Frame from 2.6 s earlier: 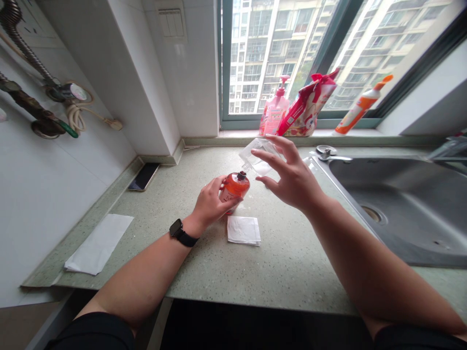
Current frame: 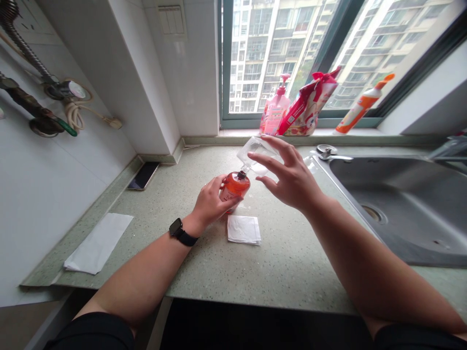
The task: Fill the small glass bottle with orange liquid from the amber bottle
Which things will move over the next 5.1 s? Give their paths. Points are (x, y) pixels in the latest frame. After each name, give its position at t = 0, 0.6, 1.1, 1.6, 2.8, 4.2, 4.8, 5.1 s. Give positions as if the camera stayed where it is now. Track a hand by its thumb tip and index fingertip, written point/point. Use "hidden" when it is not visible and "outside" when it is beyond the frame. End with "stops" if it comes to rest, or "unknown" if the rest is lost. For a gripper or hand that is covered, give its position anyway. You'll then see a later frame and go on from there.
amber bottle: (236, 189) (235, 189) (235, 189) (235, 189) (233, 191) (225, 198) stops
clear square bottle: (256, 156) (255, 156) (254, 156) (253, 156) (244, 160) (225, 164) stops
left hand: (243, 199)/(231, 178) (243, 199)/(232, 178) (243, 198)/(232, 178) (244, 199)/(232, 178) (241, 203)/(228, 182) (230, 193)/(215, 170) (226, 178)/(221, 161) (223, 180)/(219, 163)
right hand: (262, 174)/(246, 155) (262, 175)/(245, 157) (262, 175)/(244, 158) (262, 175)/(244, 156) (256, 178)/(246, 150) (241, 180)/(218, 156) (241, 180)/(214, 159) (236, 186)/(214, 160)

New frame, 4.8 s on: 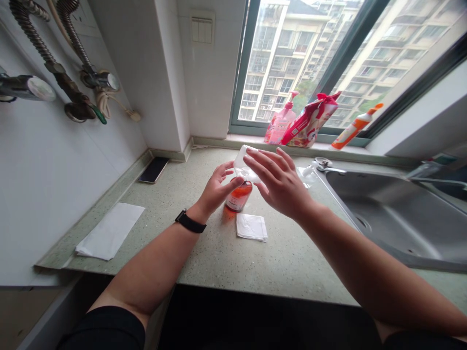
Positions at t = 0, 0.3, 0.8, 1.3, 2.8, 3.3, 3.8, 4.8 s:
right hand: (258, 179)/(245, 157) (253, 184)/(246, 158) (258, 173)/(263, 141) (257, 174)/(253, 154) (255, 174)/(249, 152) stops

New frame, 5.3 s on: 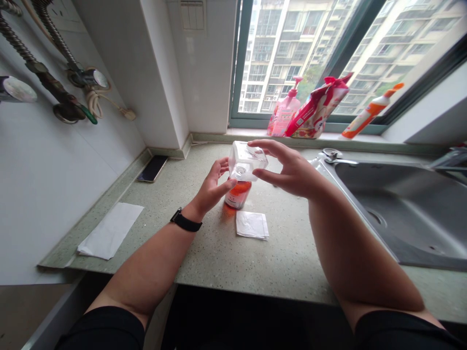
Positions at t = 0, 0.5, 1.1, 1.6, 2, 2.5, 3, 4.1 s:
amber bottle: (237, 194) (237, 194) (237, 194) (237, 194) (237, 194) (237, 194) (238, 191) (227, 180)
clear square bottle: (247, 161) (248, 161) (246, 160) (247, 161) (248, 161) (248, 159) (255, 162) (274, 170)
right hand: (253, 174)/(246, 148) (253, 172)/(247, 147) (251, 170)/(243, 145) (252, 171)/(244, 146) (253, 172)/(244, 146) (256, 168)/(249, 145) (265, 175)/(254, 152) (276, 184)/(272, 171)

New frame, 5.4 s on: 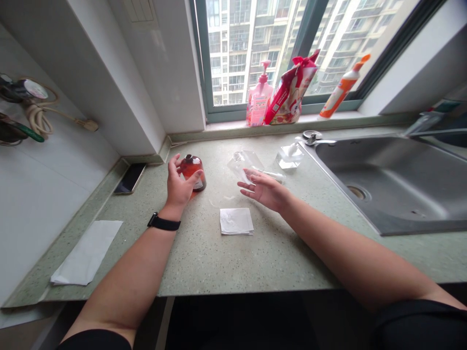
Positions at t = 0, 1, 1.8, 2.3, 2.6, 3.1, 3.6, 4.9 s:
amber bottle: (193, 173) (201, 169) (212, 164) stops
clear square bottle: (246, 167) (242, 171) (237, 183) (230, 181) (231, 184) (230, 185) (224, 185) (227, 191)
white pump top with tube: (274, 176) (274, 176) (274, 176) (274, 176) (275, 177) (273, 161) (260, 172) (245, 187)
left hand: (202, 171)/(180, 155) (201, 171)/(190, 160) (239, 201)/(227, 178) (231, 195)/(218, 172) (231, 197)/(222, 177) (229, 196)/(222, 175) (227, 195)/(222, 172) (234, 203)/(233, 177)
right hand: (248, 179)/(244, 172) (247, 183)/(242, 177) (240, 202)/(232, 184) (275, 162)/(276, 160) (277, 181)/(277, 175) (271, 170)/(275, 162) (263, 178)/(263, 170) (248, 190)/(242, 188)

